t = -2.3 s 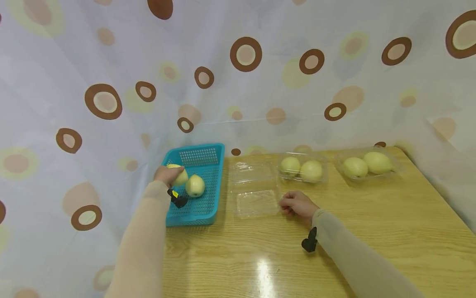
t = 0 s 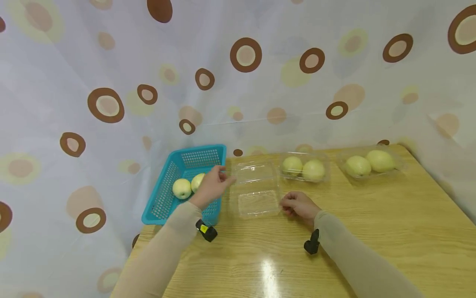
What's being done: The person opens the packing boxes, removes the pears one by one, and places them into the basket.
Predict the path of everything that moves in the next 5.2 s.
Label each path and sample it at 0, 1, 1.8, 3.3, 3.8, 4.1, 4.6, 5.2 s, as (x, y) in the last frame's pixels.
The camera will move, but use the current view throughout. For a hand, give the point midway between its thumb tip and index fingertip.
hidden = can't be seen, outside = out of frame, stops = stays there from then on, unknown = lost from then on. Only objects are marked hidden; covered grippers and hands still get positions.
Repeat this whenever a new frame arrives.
clear plastic clamshell box: (257, 190) (254, 184) (250, 181) (246, 178) stops
left hand: (236, 171) (249, 194) (240, 195) (249, 202) (279, 201) (289, 189) (299, 177) (308, 172)
right hand: (285, 201) (279, 191) (273, 190) (278, 186) (307, 188) (322, 182) (321, 175) (314, 173)

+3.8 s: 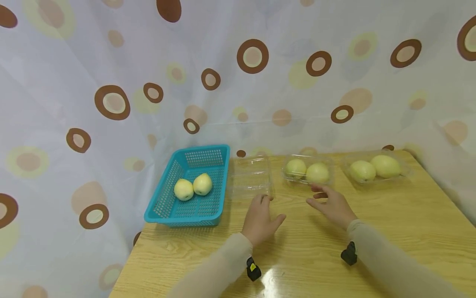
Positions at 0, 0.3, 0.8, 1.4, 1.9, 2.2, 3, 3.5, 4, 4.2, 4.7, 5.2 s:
clear plastic clamshell box: (308, 171) (308, 171) (308, 170) (308, 170) (307, 170) (307, 170) (307, 171) (306, 174) (307, 176) (306, 179) (305, 185) (303, 191)
yellow pear: (296, 169) (296, 169) (296, 168) (297, 167) (296, 168) (296, 168) (295, 170) (295, 173) (295, 176) (294, 178) (293, 184) (292, 189)
yellow pear: (318, 174) (318, 174) (317, 174) (316, 174) (315, 173) (315, 173) (315, 175) (315, 178) (316, 182) (316, 184) (315, 191) (313, 197)
left hand: (283, 203) (293, 191) (303, 180) (312, 175) (311, 173) (310, 173) (310, 175) (310, 179) (311, 183) (310, 185) (309, 191) unknown
right hand: (311, 190) (326, 185) (325, 178) (318, 175) (318, 174) (319, 174) (319, 176) (319, 179) (320, 182) (319, 184) (318, 191) (316, 197)

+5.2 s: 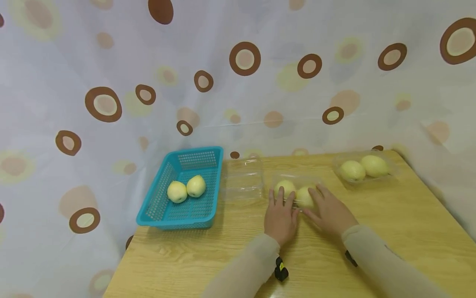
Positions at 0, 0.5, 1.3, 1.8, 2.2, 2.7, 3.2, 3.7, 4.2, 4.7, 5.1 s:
right hand: (309, 197) (308, 198) (316, 201) (320, 209) (322, 210) (323, 209) (328, 211) (328, 211) (327, 211) (327, 195) (327, 197)

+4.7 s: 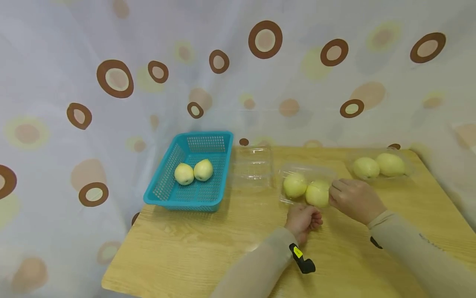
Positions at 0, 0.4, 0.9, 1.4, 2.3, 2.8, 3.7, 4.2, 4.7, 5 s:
left hand: (323, 209) (322, 207) (322, 207) (321, 207) (321, 207) (321, 206) (321, 206) (321, 207) (328, 215) (319, 195)
right hand: (338, 193) (338, 194) (337, 190) (338, 175) (335, 167) (332, 174) (332, 188) stops

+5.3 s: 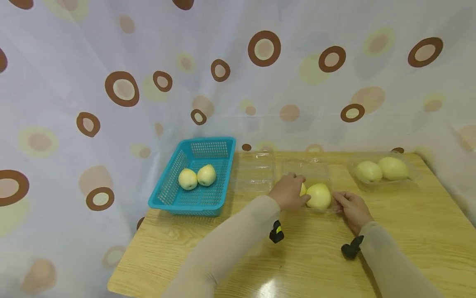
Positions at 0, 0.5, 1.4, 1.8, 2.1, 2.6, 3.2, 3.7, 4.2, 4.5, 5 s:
yellow pear: (300, 190) (300, 190) (300, 191) (299, 191) (298, 191) (298, 188) (305, 183) (301, 181) (281, 171) (265, 165) (230, 163)
left hand: (311, 186) (305, 188) (303, 190) (303, 190) (302, 191) (303, 188) (310, 183) (305, 180) (287, 170) (273, 163) (238, 160)

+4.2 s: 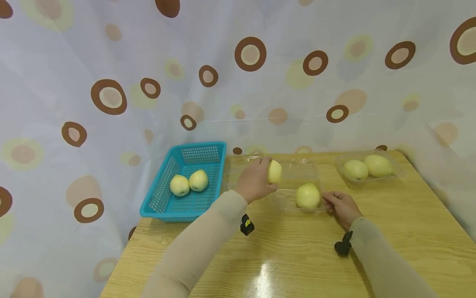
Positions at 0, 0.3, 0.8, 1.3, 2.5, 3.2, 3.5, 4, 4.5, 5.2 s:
yellow pear: (272, 172) (257, 167) (222, 166) (192, 171) (209, 187) (208, 192) stops
left hand: (278, 171) (264, 165) (230, 164) (201, 169) (220, 184) (218, 180) (229, 172) (275, 172) (301, 186) (312, 190)

